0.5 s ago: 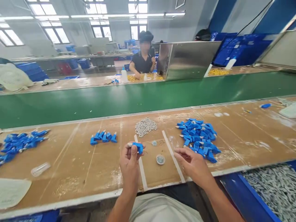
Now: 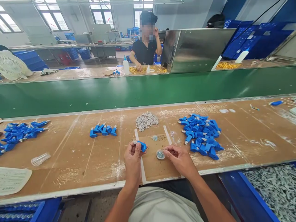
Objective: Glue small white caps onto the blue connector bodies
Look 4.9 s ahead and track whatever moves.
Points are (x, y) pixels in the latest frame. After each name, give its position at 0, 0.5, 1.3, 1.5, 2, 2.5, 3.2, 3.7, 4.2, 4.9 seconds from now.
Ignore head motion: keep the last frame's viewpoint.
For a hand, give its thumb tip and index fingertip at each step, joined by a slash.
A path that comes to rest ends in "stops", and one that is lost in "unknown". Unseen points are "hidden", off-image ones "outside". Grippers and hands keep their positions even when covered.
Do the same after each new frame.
blue connector body with white tip: (141, 146) (144, 148) (162, 156) (162, 155) (163, 155) (162, 155) (152, 150) (146, 147) (143, 148) (141, 148)
thin wooden glue stick: (163, 152) (163, 153) (168, 146) (167, 147) (167, 147) (167, 149) (170, 145) (163, 152) (161, 155) (161, 155)
left hand: (141, 143)/(141, 144) (142, 145)/(143, 142) (159, 150)/(164, 153) (159, 149)/(164, 153) (159, 149)/(164, 152) (160, 150)/(162, 151) (150, 145)/(152, 148) (144, 143)/(146, 144) (140, 143)/(142, 144) (139, 142)/(142, 145)
right hand: (164, 151)/(163, 153) (163, 152)/(162, 154) (173, 143)/(173, 141) (171, 144)/(171, 142) (171, 146)/(170, 143) (171, 149)/(169, 145) (173, 143)/(172, 143) (165, 150)/(163, 151) (151, 126)/(151, 128) (149, 111)/(149, 114)

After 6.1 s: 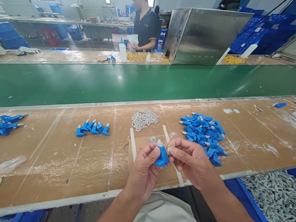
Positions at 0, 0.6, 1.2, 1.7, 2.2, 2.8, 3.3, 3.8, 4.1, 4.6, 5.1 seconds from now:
blue connector body with white tip: (162, 156) (161, 158) (158, 155) (160, 159) (147, 159) (152, 159) (91, 148) (85, 134) stops
blue connector body with white tip: hidden hidden hidden hidden hidden hidden hidden hidden (182, 114) (156, 160) (138, 148)
small white cap: (169, 149) (165, 150) (163, 150) (165, 152) (147, 152) (154, 153) hidden hidden hidden hidden hidden
left hand: (159, 148)/(162, 149) (160, 150)/(160, 150) (159, 150)/(159, 149) (162, 152)/(161, 153) (147, 157)/(155, 154) (152, 153)/(159, 155) (103, 143)/(101, 146) unknown
right hand: (171, 148)/(169, 152) (166, 150)/(165, 153) (163, 150)/(164, 153) (165, 152)/(170, 157) (173, 146)/(177, 154) (168, 151)/(162, 148) (169, 168)/(159, 159) (196, 113)/(193, 114) (179, 113)/(179, 111) (168, 162)/(156, 158) (164, 158)/(164, 157)

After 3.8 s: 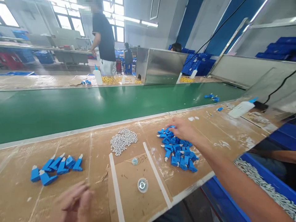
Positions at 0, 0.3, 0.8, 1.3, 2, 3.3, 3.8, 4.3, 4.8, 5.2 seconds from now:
blue connector body with white tip: hidden (159, 131) (137, 192) (119, 180) (114, 185) (143, 190) (142, 189) (142, 189) (138, 188) (122, 189)
thin wooden glue stick: hidden hidden hidden (148, 185) (147, 184) (152, 176) (149, 177) (147, 178) (148, 176) (145, 188)
right hand: (170, 129)/(167, 130) (157, 131)/(157, 128) (149, 190)/(137, 189) (148, 184)/(149, 182) (146, 182)/(146, 183) (158, 173)/(158, 171) (153, 178)/(151, 175) (152, 180)/(149, 179) (154, 176)/(153, 175) (149, 171)/(150, 170)

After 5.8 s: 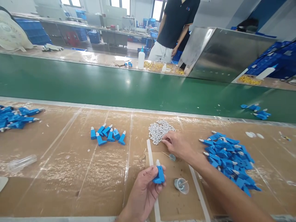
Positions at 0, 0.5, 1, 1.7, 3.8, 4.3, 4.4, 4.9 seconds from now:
blue connector body with white tip: (160, 175) (157, 171) (179, 167) (183, 168) (102, 140) stops
blue connector body with white tip: hidden hidden hidden hidden hidden (242, 170) (228, 174) (170, 160)
small white cap: hidden (171, 133) (202, 165) (195, 164) hidden hidden hidden hidden
left hand: (157, 168)/(163, 168) (159, 165)/(163, 165) (188, 162)/(192, 161) (197, 168)/(197, 160) (169, 171)/(172, 161) (220, 160)/(237, 175) (218, 161)/(240, 178) (169, 159)/(174, 158)
right hand: (165, 140)/(165, 143) (169, 134)/(170, 138) (208, 163)/(201, 167) (198, 165)/(194, 169) unknown

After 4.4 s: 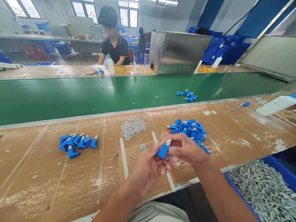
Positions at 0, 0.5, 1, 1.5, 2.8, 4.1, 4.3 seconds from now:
blue connector body with white tip: (163, 150) (130, 153) (127, 156) (140, 163) (147, 166) hidden hidden
thin wooden glue stick: hidden (153, 167) (152, 167) (161, 158) (154, 159) hidden hidden
bunch of blue connector bodies: (188, 96) (188, 96) (188, 96) (188, 96) (188, 96) (188, 96) (145, 90)
left hand: (158, 142)/(172, 151) (129, 153)/(133, 150) (126, 154)/(128, 153) (138, 159)/(141, 161) (145, 159)/(150, 165) unknown
right hand: (171, 150)/(163, 145) (154, 166)/(154, 164) (152, 166)/(150, 169) (165, 154)/(165, 155) (159, 159)/(155, 160) (159, 95)/(160, 92) (149, 96)/(149, 93)

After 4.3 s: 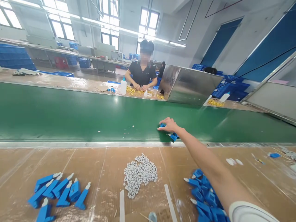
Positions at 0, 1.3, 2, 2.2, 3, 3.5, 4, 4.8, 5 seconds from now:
bunch of blue connector bodies: (170, 131) (206, 164) (216, 181) (217, 178) hidden hidden hidden hidden hidden
right hand: (163, 125)/(163, 122) (188, 151)/(188, 149) (197, 181)/(192, 176) (183, 187)/(180, 182) (154, 179)/(156, 175) outside outside outside outside

